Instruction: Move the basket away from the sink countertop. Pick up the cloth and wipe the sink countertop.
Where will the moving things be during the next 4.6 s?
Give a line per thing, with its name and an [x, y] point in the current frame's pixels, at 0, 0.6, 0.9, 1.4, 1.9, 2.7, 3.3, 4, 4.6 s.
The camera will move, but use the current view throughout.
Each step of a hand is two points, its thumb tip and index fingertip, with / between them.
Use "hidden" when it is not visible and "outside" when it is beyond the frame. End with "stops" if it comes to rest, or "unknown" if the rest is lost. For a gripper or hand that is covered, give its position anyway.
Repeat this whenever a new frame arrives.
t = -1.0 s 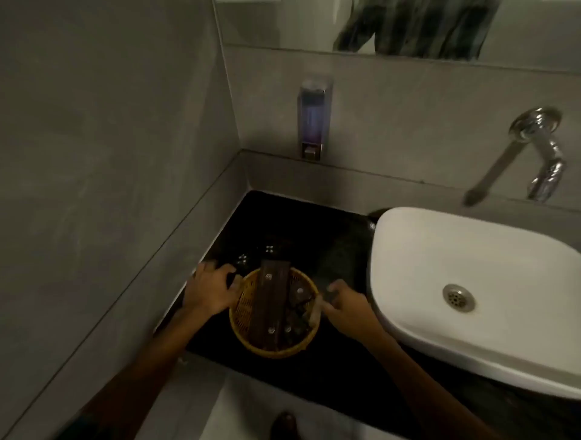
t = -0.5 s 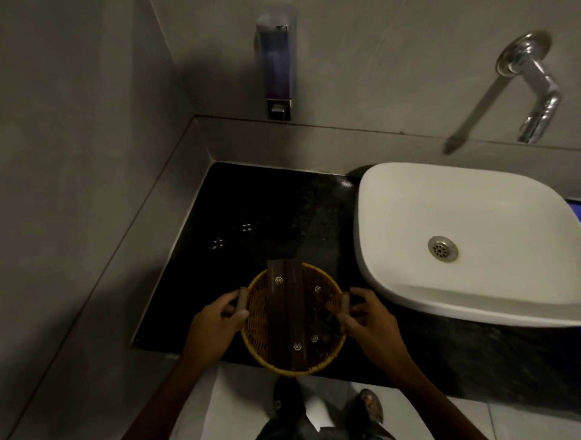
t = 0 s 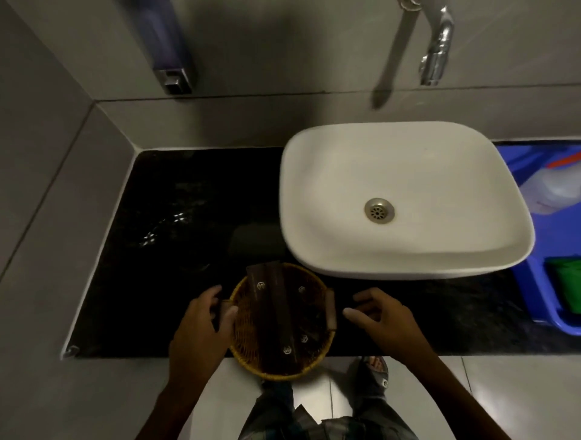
folded green cloth: [567, 284] [567, 284] [551, 285] [537, 260] [203, 272] [265, 208] [148, 265] [170, 225] [208, 220]
left hand: [234, 309]/[219, 287] outside [576, 311]/[578, 293] [564, 269]/[525, 218] [169, 283]/[150, 260] [127, 325]/[118, 304] [124, 325]/[118, 305] [136, 259]/[137, 252] [146, 260]/[141, 248]
right hand: [344, 315]/[352, 302] outside outside outside [196, 268]/[198, 241] [226, 221]/[247, 200] [121, 292]/[110, 271] [145, 253]/[139, 234] [174, 240]/[180, 219]

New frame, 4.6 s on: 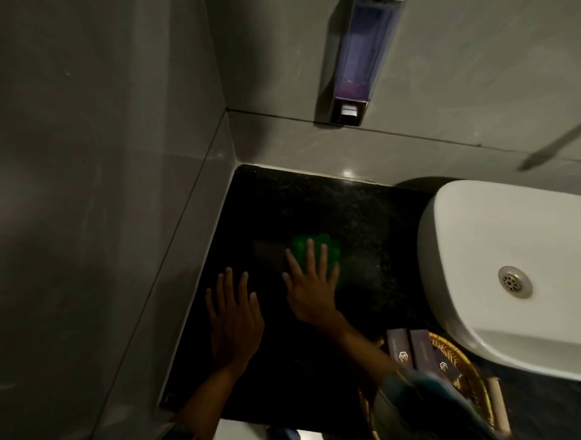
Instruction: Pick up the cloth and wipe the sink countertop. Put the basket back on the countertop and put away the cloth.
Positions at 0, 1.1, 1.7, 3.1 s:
round wicker basket with toiletries: [430, 383] [412, 398] [303, 333] hidden
folded green cloth: [315, 257] [334, 231] [334, 231] outside
left hand: [251, 295]/[242, 279] [358, 383]/[358, 349] [251, 324]/[245, 295] outside
right hand: [282, 276]/[286, 252] [461, 396]/[470, 383] [357, 259]/[364, 257] outside

